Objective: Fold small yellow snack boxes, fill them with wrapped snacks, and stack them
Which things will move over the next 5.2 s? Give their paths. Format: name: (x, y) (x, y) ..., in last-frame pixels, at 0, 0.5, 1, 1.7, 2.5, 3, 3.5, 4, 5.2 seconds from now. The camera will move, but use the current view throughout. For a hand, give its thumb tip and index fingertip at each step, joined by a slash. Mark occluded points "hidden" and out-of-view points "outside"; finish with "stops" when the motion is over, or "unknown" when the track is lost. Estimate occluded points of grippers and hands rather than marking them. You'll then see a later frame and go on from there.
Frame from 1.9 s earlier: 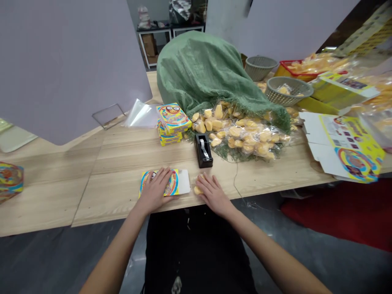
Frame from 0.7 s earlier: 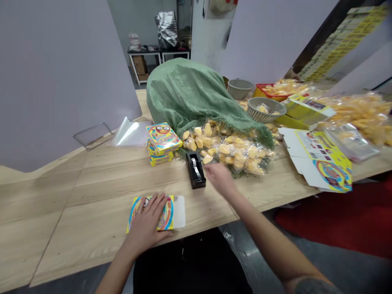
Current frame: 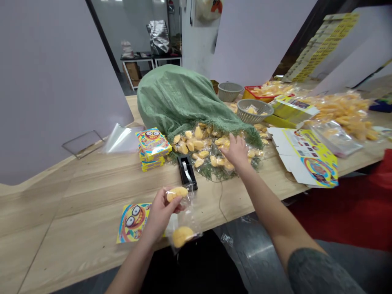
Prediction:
yellow cartoon snack box: (138, 222) (138, 222) (138, 222) (144, 222) (144, 223) (143, 223) (143, 222) (141, 221) (151, 260)
wrapped yellow snack: (177, 194) (160, 194) (176, 218) (183, 227) (175, 221) (170, 223) (170, 222) hidden hidden
wrapped yellow snack: (183, 236) (185, 212) (207, 207) (187, 210) (173, 207) (169, 209) (168, 208) hidden hidden
left hand: (184, 193)/(177, 190) (167, 196)/(162, 192) (171, 211)/(168, 207) (160, 224)/(155, 202) (164, 235)/(155, 203) (163, 238)/(155, 203) (163, 237)/(154, 203) (163, 233)/(153, 202) (154, 227)/(142, 204)
right hand: (223, 146)/(227, 139) (206, 168)/(210, 149) (209, 201)/(211, 189) (180, 233)/(174, 215) (171, 220)/(169, 213) (174, 227)/(169, 220) (171, 224)/(168, 214) (157, 213)/(156, 213) (172, 228)/(157, 224)

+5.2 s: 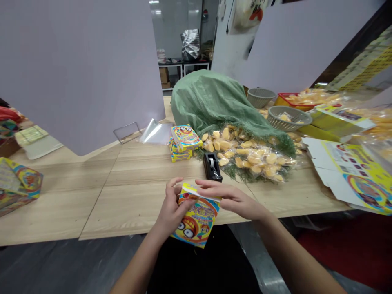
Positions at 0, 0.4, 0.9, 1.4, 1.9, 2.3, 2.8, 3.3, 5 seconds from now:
yellow cartoon snack box: (196, 217) (197, 210) (198, 219) (198, 225) (199, 224) (198, 227) (197, 219) (194, 220) (181, 188)
left hand: (192, 199)/(182, 180) (193, 201)/(183, 181) (190, 202)/(191, 185) (192, 202)/(194, 187) (197, 207)/(195, 185) (192, 202)/(196, 192) (185, 199)/(186, 190) (183, 199)/(185, 191) (178, 196)/(183, 187)
right hand: (213, 198)/(199, 193) (203, 194)/(194, 185) (205, 193)/(195, 188) (207, 195)/(197, 191) (204, 195)/(200, 193) (206, 200)/(198, 194) (212, 198)/(207, 192) (210, 204)/(204, 195) unknown

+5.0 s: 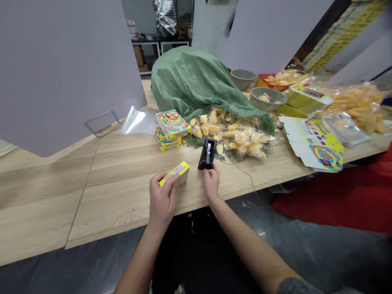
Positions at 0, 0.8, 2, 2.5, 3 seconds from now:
yellow cartoon snack box: (176, 177) (174, 180) (174, 112) (162, 114) (160, 113)
left hand: (172, 185)/(177, 176) (171, 188)/(174, 178) (153, 157)/(149, 152) unknown

